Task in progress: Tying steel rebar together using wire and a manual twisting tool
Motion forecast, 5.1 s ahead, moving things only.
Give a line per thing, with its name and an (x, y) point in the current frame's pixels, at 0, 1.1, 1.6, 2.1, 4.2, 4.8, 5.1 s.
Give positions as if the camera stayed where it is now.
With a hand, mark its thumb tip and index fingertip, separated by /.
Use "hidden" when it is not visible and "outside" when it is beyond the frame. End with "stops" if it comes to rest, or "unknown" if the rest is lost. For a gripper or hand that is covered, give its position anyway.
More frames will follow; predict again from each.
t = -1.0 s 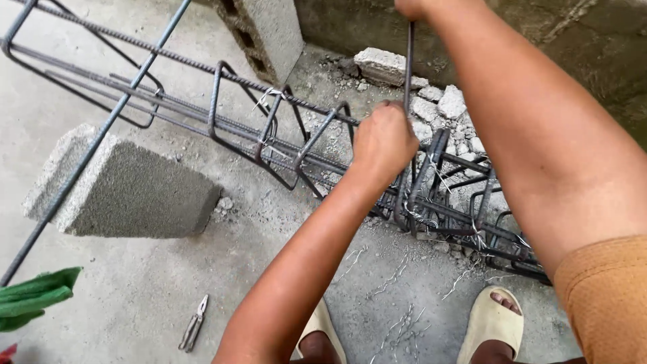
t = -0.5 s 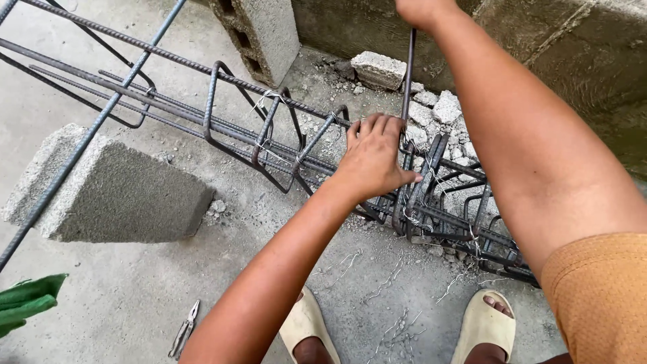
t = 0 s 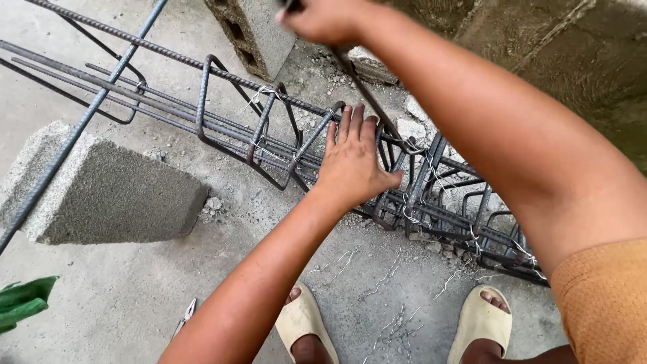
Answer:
steel twisting tool with pipe handle: (349, 69) (382, 265) (371, 273) (414, 294) outside outside outside
bent piece of tie wire: hidden hidden hidden hidden (473, 304) outside outside
left hand: (398, 175)/(369, 119) (375, 178)/(370, 144) (397, 174)/(396, 149) (388, 162)/(397, 147) (451, 303)/(450, 305) (402, 252)/(384, 254) (353, 257)/(346, 250)
right hand: (276, 30)/(279, 33) (381, 307)/(356, 317) (388, 296)/(369, 274) (430, 311)/(431, 281) outside outside outside

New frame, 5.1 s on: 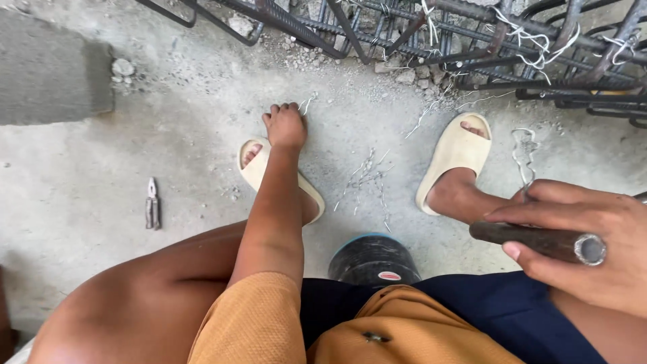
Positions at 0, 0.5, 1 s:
steel twisting tool with pipe handle: (536, 241) (550, 219) (533, 206)
bent piece of tie wire: (524, 157) (557, 126) (537, 110)
left hand: (304, 116)/(296, 110) (358, 128)/(348, 131) (364, 154)/(362, 150)
right hand: (520, 251)/(497, 225) (535, 235)/(502, 202) (515, 218)/(499, 189)

